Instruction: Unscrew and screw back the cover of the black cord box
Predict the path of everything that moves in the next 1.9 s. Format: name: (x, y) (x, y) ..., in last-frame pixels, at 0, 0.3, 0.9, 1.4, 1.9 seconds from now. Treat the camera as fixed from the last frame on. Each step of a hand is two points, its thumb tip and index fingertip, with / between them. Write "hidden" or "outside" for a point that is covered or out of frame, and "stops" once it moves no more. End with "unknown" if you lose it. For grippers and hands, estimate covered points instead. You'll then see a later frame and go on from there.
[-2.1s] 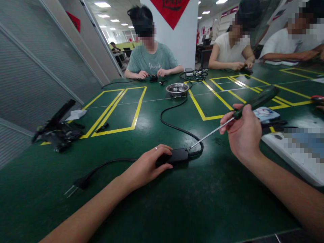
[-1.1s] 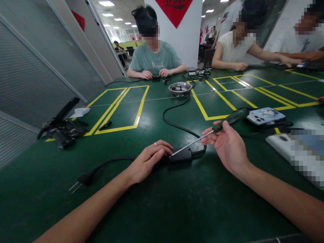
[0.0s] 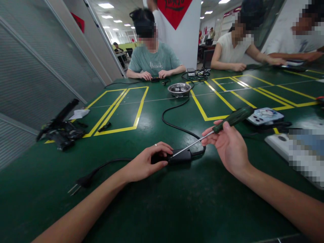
green-handled screwdriver: (215, 130) (213, 133) (212, 132) (218, 138) (222, 131)
left hand: (167, 162)/(173, 156) (167, 157)/(174, 156) (168, 157)/(175, 156) (168, 157)/(175, 155) (182, 166)/(184, 148)
right hand: (225, 122)/(217, 124) (218, 128)/(212, 129) (216, 129)/(212, 124) (214, 133)/(216, 127) (215, 117)/(216, 118)

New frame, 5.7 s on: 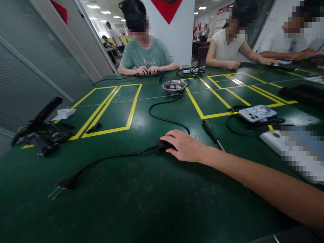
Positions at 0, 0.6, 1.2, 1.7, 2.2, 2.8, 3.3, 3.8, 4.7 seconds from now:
black cord box cover: (169, 142) (169, 141) (167, 141) (166, 140) (170, 128) (207, 122) (208, 120) (204, 124) (204, 124)
black cord box base: (168, 148) (168, 147) (166, 147) (165, 146) (163, 147) (162, 148) (161, 146) (161, 146) (183, 162)
black power cord with circuit board: (168, 145) (168, 144) (166, 144) (165, 144) (163, 144) (162, 145) (154, 140) (139, 131) (132, 129)
right hand: (168, 151)/(161, 139) (168, 150)/(162, 138) (166, 151)/(161, 136) (168, 148)/(163, 135) (175, 123)/(174, 119) (210, 112)/(202, 114) (209, 110)/(202, 114) (172, 142)/(170, 133) (189, 172)/(178, 162)

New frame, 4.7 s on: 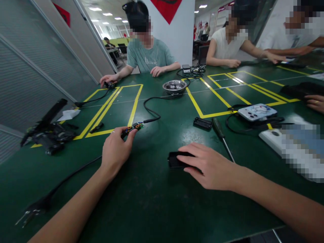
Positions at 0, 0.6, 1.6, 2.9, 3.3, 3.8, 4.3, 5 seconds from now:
black power cord with circuit board: (133, 128) (157, 140) (176, 157) stops
left hand: (135, 131)/(129, 129) (158, 147)/(152, 139) (173, 166)/(175, 148) (173, 165)/(179, 153) (158, 162)/(161, 162) stops
right hand: (187, 170)/(177, 161) (191, 149)/(185, 135) (192, 153)/(185, 148) (192, 156)/(187, 155) (192, 156)/(186, 154) (199, 137)/(194, 133) (203, 132)/(202, 123) (207, 128)/(208, 115)

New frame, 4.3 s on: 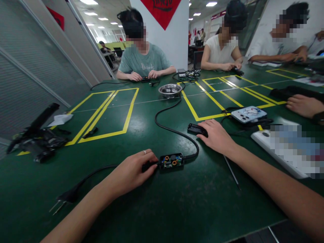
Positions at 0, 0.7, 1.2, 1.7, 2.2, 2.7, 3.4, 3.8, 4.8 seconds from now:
green-handled screwdriver: (218, 142) (218, 142) (218, 142) (218, 142) (218, 142) (218, 142) (216, 141) (222, 124) (223, 122)
black cord box cover: (197, 130) (199, 126) (192, 134) (186, 145) (178, 150) (170, 159) (173, 158) stops
left hand: (155, 166)/(158, 166) (156, 166)/(157, 166) (156, 166)/(160, 164) (156, 166)/(160, 164) (156, 165)/(161, 164) (156, 166)/(158, 165) (174, 169)/(180, 150) (172, 173)/(182, 165) (172, 171)/(183, 163)
right hand: (199, 135)/(197, 126) (202, 131)/(202, 118) (194, 139)/(197, 121) (188, 156)/(184, 137) (183, 161)/(173, 141) (177, 168)/(169, 160) (208, 133)/(217, 134) (220, 111)/(214, 121) (215, 118)/(217, 117)

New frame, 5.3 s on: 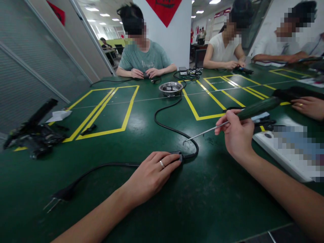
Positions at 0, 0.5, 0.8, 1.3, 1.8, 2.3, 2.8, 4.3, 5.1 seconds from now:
green-handled screwdriver: (234, 119) (229, 122) (231, 122) (229, 123) (230, 123) (223, 124) (222, 124) (241, 113) (206, 130)
left hand: (171, 171)/(182, 162) (170, 171)/(182, 162) (170, 170)/(180, 161) (173, 168)/(181, 153) (174, 169)/(179, 153) (173, 168)/(180, 156) (174, 169)/(180, 156) (165, 168)/(168, 154) (162, 168)/(165, 160)
right hand: (228, 111)/(228, 113) (224, 115)/(224, 118) (225, 115)/(226, 118) (223, 115)/(223, 119) (225, 115)/(225, 118) (232, 115)/(221, 111) (230, 115)/(222, 116) (254, 102)/(245, 103) (217, 119)/(208, 123)

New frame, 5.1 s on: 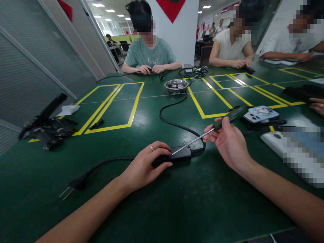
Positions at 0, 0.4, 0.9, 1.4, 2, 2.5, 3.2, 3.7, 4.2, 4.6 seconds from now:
green-handled screwdriver: (215, 128) (217, 126) (218, 126) (216, 127) (214, 129) (229, 120) (217, 136) (221, 141) stops
black cord box cover: (178, 152) (179, 152) (179, 152) (179, 152) (179, 152) (178, 152) (125, 125) (112, 124) (108, 124) (106, 125)
black cord box base: (179, 157) (179, 157) (179, 157) (179, 157) (179, 157) (178, 157) (125, 129) (113, 128) (109, 128) (107, 130)
black power cord with circuit board: (178, 155) (179, 155) (179, 155) (178, 155) (179, 154) (178, 155) (125, 127) (112, 126) (108, 126) (106, 128)
left hand: (169, 164)/(172, 157) (166, 158)/(173, 157) (166, 159)/(171, 158) (167, 163)/(172, 147) (169, 163)/(174, 148) (171, 163)/(174, 148) (128, 133)/(128, 121) (117, 127)/(110, 120) (113, 129)/(106, 123) (111, 130)/(103, 125)
right hand: (227, 116)/(217, 121) (229, 115)/(219, 120) (229, 115)/(220, 120) (226, 119)/(218, 120) (217, 128)/(215, 124) (232, 111)/(230, 117) (209, 129)/(209, 135) (213, 130)/(216, 130) stops

